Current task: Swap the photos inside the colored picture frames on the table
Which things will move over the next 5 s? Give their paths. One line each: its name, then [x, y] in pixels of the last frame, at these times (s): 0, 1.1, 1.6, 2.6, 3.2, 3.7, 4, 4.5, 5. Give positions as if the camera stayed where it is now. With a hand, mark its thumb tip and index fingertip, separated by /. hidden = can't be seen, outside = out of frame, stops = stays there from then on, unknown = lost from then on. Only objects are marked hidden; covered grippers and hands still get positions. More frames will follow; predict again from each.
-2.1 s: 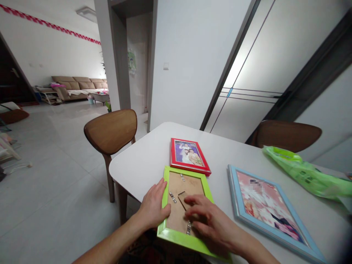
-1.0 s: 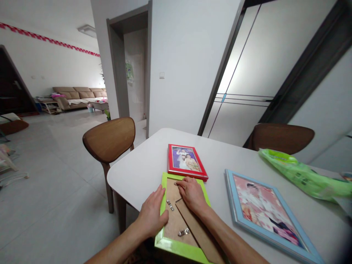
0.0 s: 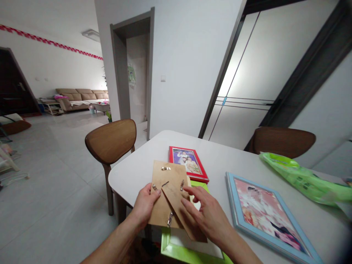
lime green picture frame: [193, 222] [193, 222] [194, 216] stops
brown backing board with stand: [171, 195] [140, 191] [138, 190] stops
blue photo of a woman with cream paper back: hidden [189, 215] [194, 216] [162, 207] [164, 208] [163, 203] [178, 194] [201, 218] [196, 215]
left hand: [165, 191]/[167, 188] [133, 185]/[131, 178] [164, 211]/[168, 196] [140, 215]/[142, 199] [148, 223]/[152, 205] [154, 226]/[168, 205] [170, 205]/[173, 192] [178, 248]/[180, 217] [175, 247]/[182, 224]
right hand: [184, 200]/[182, 191] [199, 220]/[194, 219] [214, 210]/[214, 193] [214, 208]/[215, 198] [198, 208]/[197, 196] [177, 194]/[172, 188] [191, 197]/[185, 191] [210, 204]/[204, 194] [207, 198]/[199, 193]

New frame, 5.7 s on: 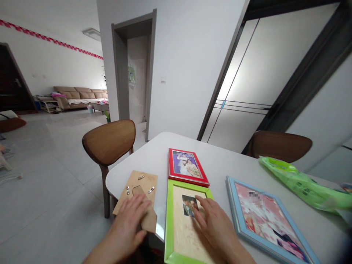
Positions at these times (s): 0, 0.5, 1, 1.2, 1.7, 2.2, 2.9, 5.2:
lime green picture frame: [195, 221] [195, 221] [195, 221] [195, 221] [195, 221] [195, 221] [195, 221] [216, 220]
brown backing board with stand: [137, 194] [141, 194] [197, 221] [195, 220] [195, 220] [195, 220] [195, 220] [214, 219]
left hand: [138, 232]/[150, 204] [128, 212]/[136, 196] [189, 258]/[188, 230] [190, 254]/[189, 232] outside/[191, 233] outside/[191, 234] outside/[190, 243] outside/[216, 258]
right hand: [195, 208]/[195, 198] [149, 218]/[148, 199] unknown

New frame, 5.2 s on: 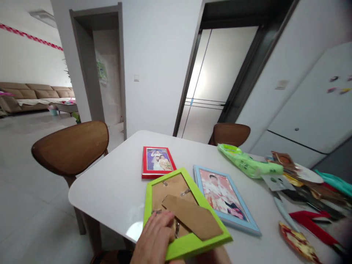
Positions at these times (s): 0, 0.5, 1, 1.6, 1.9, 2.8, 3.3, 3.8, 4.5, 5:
lime green picture frame: [179, 208] [219, 187] [225, 193] [222, 194] stops
blue photo of a woman with cream paper back: hidden [219, 187] [225, 193] [222, 193] stops
red picture frame: [158, 161] [158, 161] [158, 161] [160, 164] [163, 175] [159, 215] [159, 213] [159, 213] stops
purple family photo with cream paper back: [158, 161] [158, 161] [158, 161] [160, 164] [162, 173] hidden hidden hidden hidden hidden
left hand: [178, 262]/[177, 243] [206, 207]/[194, 177] [208, 205]/[208, 191] [159, 177]/[158, 172] [164, 194]/[163, 186] [135, 223]/[136, 197] [135, 223]/[137, 200] stops
right hand: [194, 218]/[189, 208] [229, 192]/[221, 185] [240, 191]/[237, 189] [173, 184]/[173, 184] [178, 183]/[178, 177] [143, 258]/[135, 246] [171, 224]/[168, 225] [172, 200]/[168, 202] [142, 200]/[141, 203] [153, 190]/[151, 185]

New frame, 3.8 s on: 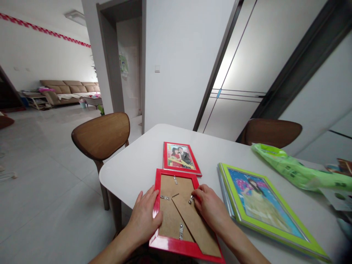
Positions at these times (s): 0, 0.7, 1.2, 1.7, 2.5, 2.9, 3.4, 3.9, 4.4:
red picture frame: [182, 207] [181, 207] [180, 207] [180, 208] [181, 209] [182, 212] [184, 209] [188, 211] [188, 211]
brown backing board with stand: [181, 205] [181, 205] [181, 205] [181, 205] [180, 208] [178, 202] [134, 192] stops
purple family photo with cream paper back: hidden hidden hidden hidden hidden hidden [183, 208] [187, 210] [179, 193]
left hand: [158, 211]/[160, 191] [157, 213]/[160, 191] [158, 212]/[160, 191] [157, 212]/[159, 191] [159, 211]/[159, 192] [165, 201]/[164, 196] [125, 184]/[123, 189] [146, 203]/[148, 187] [181, 228]/[191, 202]
right hand: [196, 197]/[192, 198] [164, 191]/[163, 194] [176, 184]/[173, 178] [185, 232]/[176, 228] [186, 217]/[180, 203] [186, 211]/[180, 200] [202, 206]/[202, 192] [209, 204]/[210, 186] [204, 196]/[209, 182]

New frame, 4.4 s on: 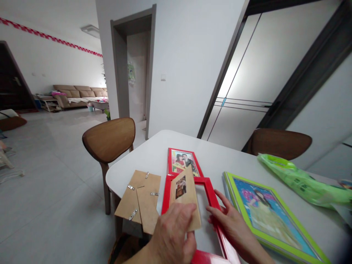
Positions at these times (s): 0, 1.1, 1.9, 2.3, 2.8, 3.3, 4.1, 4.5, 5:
brown backing board with stand: [140, 197] [140, 197] [140, 197] [140, 197] [140, 197] [140, 197] [169, 198] [191, 212] [189, 211]
purple family photo with cream paper back: [184, 198] [160, 209] [182, 193] [199, 217] [194, 218] [191, 216] [194, 213] hidden hidden
left hand: [186, 233]/[197, 207] [142, 219]/[146, 205] [174, 211]/[176, 194] [178, 239]/[177, 204] [176, 251]/[180, 222] [157, 237]/[165, 212] [157, 225]/[164, 207] [188, 250]/[189, 230] outside/[185, 232]
right hand: [209, 203]/[214, 189] [194, 210]/[192, 197] [194, 196]/[191, 188] [212, 204]/[211, 191] [205, 200]/[198, 191] [199, 203]/[198, 193] [183, 228]/[178, 211] [207, 248]/[201, 231] [206, 240]/[201, 229]

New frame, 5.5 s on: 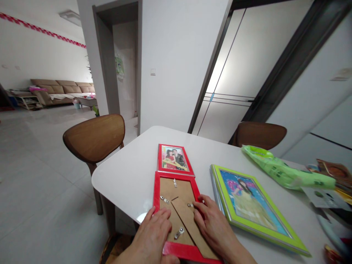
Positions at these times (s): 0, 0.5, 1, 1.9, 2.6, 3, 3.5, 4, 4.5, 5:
red picture frame: [179, 209] [179, 209] [179, 209] [179, 209] [176, 211] [198, 201] [261, 197] [254, 199] stops
brown backing board with stand: [179, 208] [179, 208] [179, 208] [179, 208] [176, 209] [195, 192] hidden hidden hidden hidden
red picture frame with couple photo: [174, 159] [174, 159] [174, 159] [174, 159] [174, 159] [174, 159] [174, 159] [174, 159] [175, 175] [175, 205]
left hand: outside/[172, 230] outside/[172, 233] outside/[172, 233] outside/[165, 242] outside/[181, 239] [203, 250]/[192, 233] [245, 221]/[244, 198] [215, 205]/[209, 185] [176, 206]/[177, 192] [193, 256]/[188, 243]
right hand: [196, 208]/[190, 205] [182, 252]/[171, 236] [175, 219]/[167, 211] [174, 181]/[175, 184] [203, 190]/[199, 189] [185, 206]/[176, 211] [281, 198]/[279, 188] [280, 195]/[277, 191] [198, 206]/[198, 191] [209, 205]/[209, 193]

